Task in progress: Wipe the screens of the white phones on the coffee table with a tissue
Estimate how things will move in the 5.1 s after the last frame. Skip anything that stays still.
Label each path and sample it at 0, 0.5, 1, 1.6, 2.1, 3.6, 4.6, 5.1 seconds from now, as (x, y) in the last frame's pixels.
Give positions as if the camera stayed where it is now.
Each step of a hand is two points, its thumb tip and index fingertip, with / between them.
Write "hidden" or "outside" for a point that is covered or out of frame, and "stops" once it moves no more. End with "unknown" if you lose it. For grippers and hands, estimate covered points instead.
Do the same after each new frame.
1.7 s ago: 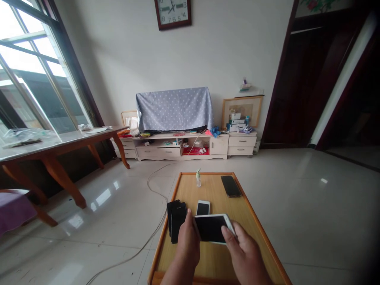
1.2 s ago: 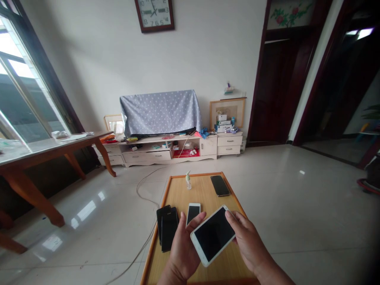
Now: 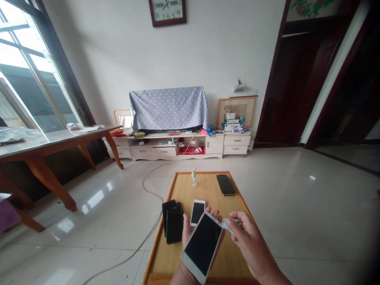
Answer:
large white phone: (203, 245) (196, 239) (198, 241) (215, 253) (219, 252) (224, 244) (222, 245) (219, 245)
crumpled white tissue: (229, 226) (198, 238) (218, 266) (226, 259) (228, 262) (228, 244) (226, 235) (222, 234)
left hand: (190, 215)/(211, 209) (185, 215)/(203, 208) (194, 217)/(202, 212) (207, 238)/(204, 226) (234, 283)/(212, 243) (233, 267)/(235, 265) (218, 269)/(208, 243) (215, 269)/(206, 247)
right hand: (229, 220)/(228, 220) (200, 264)/(195, 241) (212, 237)/(211, 248) (220, 239)/(223, 246) (223, 243)/(227, 250) (234, 255)/(230, 254) (235, 228)/(234, 225) (227, 238)/(226, 239)

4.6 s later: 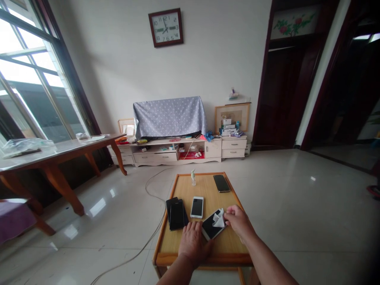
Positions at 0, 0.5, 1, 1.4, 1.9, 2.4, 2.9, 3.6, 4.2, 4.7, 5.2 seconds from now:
crumpled white tissue: (218, 219) (216, 218) (218, 218) (222, 218) (219, 216) (219, 215) (213, 217) (216, 211) (216, 210) (210, 211) (205, 217)
left hand: (211, 242)/(204, 225) (209, 242)/(203, 228) (209, 241)/(203, 227) (211, 239)/(205, 226) (212, 236)/(205, 223) (211, 237)/(205, 222) (210, 236)/(203, 219) (208, 238)/(203, 218) (208, 239)/(201, 219) (207, 239)/(199, 217) (205, 237)/(199, 218)
right hand: (225, 213)/(226, 211) (219, 221)/(219, 222) (222, 218)/(220, 217) (223, 217)/(221, 215) (219, 218)/(220, 220) (223, 215)/(223, 216) (214, 222)/(212, 216) (216, 219)/(216, 212) (214, 218)/(215, 211) (208, 220)/(207, 213) (206, 226)/(204, 217)

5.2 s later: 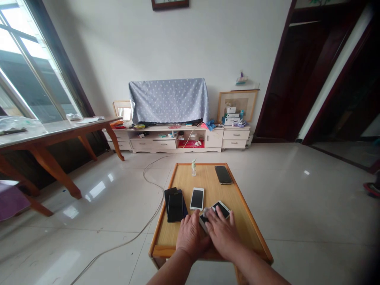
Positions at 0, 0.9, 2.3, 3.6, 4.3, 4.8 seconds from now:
crumpled white tissue: (206, 212) (216, 209) (210, 220) (208, 211) (219, 215) (217, 216)
right hand: (208, 223)/(205, 212) (214, 216)/(212, 211) (205, 238)/(203, 223) (207, 221)/(205, 211) (216, 227)/(213, 216) (214, 227)/(211, 218)

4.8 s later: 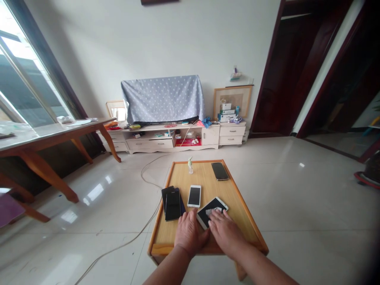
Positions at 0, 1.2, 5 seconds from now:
large white phone: (212, 213) (211, 213) (219, 167)
crumpled white tissue: (213, 211) (223, 204) (228, 213)
right hand: (210, 222)/(207, 214) (221, 213)/(221, 204) (217, 174)/(225, 167)

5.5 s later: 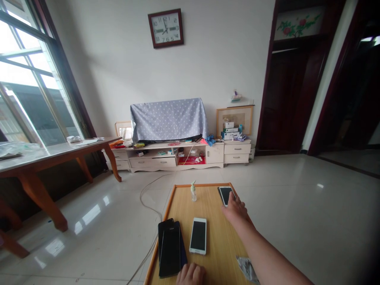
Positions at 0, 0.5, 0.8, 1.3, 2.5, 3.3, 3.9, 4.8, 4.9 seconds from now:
large white phone: (227, 196) (233, 208) (235, 214) (234, 212) (236, 214) stops
small white phone: (198, 235) (198, 235) (198, 235) (198, 235) (198, 238) (201, 258) (203, 258) (214, 269) (214, 269)
crumpled white tissue: (247, 268) (247, 268) (247, 268) (247, 268) (244, 281) (242, 280) (237, 284) (244, 277) (244, 278)
dark-faced phone: (225, 197) (232, 208) (233, 215) hidden (238, 223) stops
right hand: (224, 206)/(233, 193) (229, 219)/(238, 205) (229, 224)/(242, 213) (230, 220)/(242, 210) outside outside outside (251, 284)/(244, 272) outside/(245, 280)

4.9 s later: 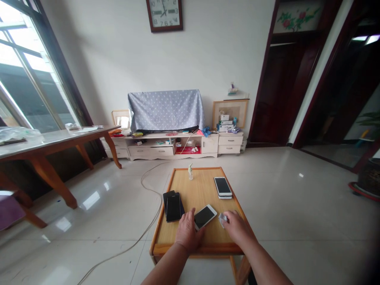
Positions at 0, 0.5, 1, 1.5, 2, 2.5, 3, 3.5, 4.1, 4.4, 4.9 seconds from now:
crumpled white tissue: (223, 219) (213, 213) (198, 219) (197, 219) (194, 218) (194, 218) (194, 213) (204, 203) (211, 203) (206, 211) (204, 211)
left hand: (201, 228)/(195, 209) (197, 231)/(191, 213) (197, 229)/(193, 215) (195, 230)/(193, 216) (194, 230)/(191, 213) (194, 229)/(190, 211) (194, 228)/(191, 211) (196, 228)/(191, 211) stops
right hand: (225, 221)/(223, 219) (217, 213)/(217, 215) (203, 221)/(200, 225) (198, 228)/(193, 223) (194, 230)/(191, 220) (195, 226)/(191, 216) (197, 221)/(193, 211) (202, 216)/(199, 206) (207, 217)/(205, 207) (205, 224)/(202, 213) (204, 221)/(201, 213)

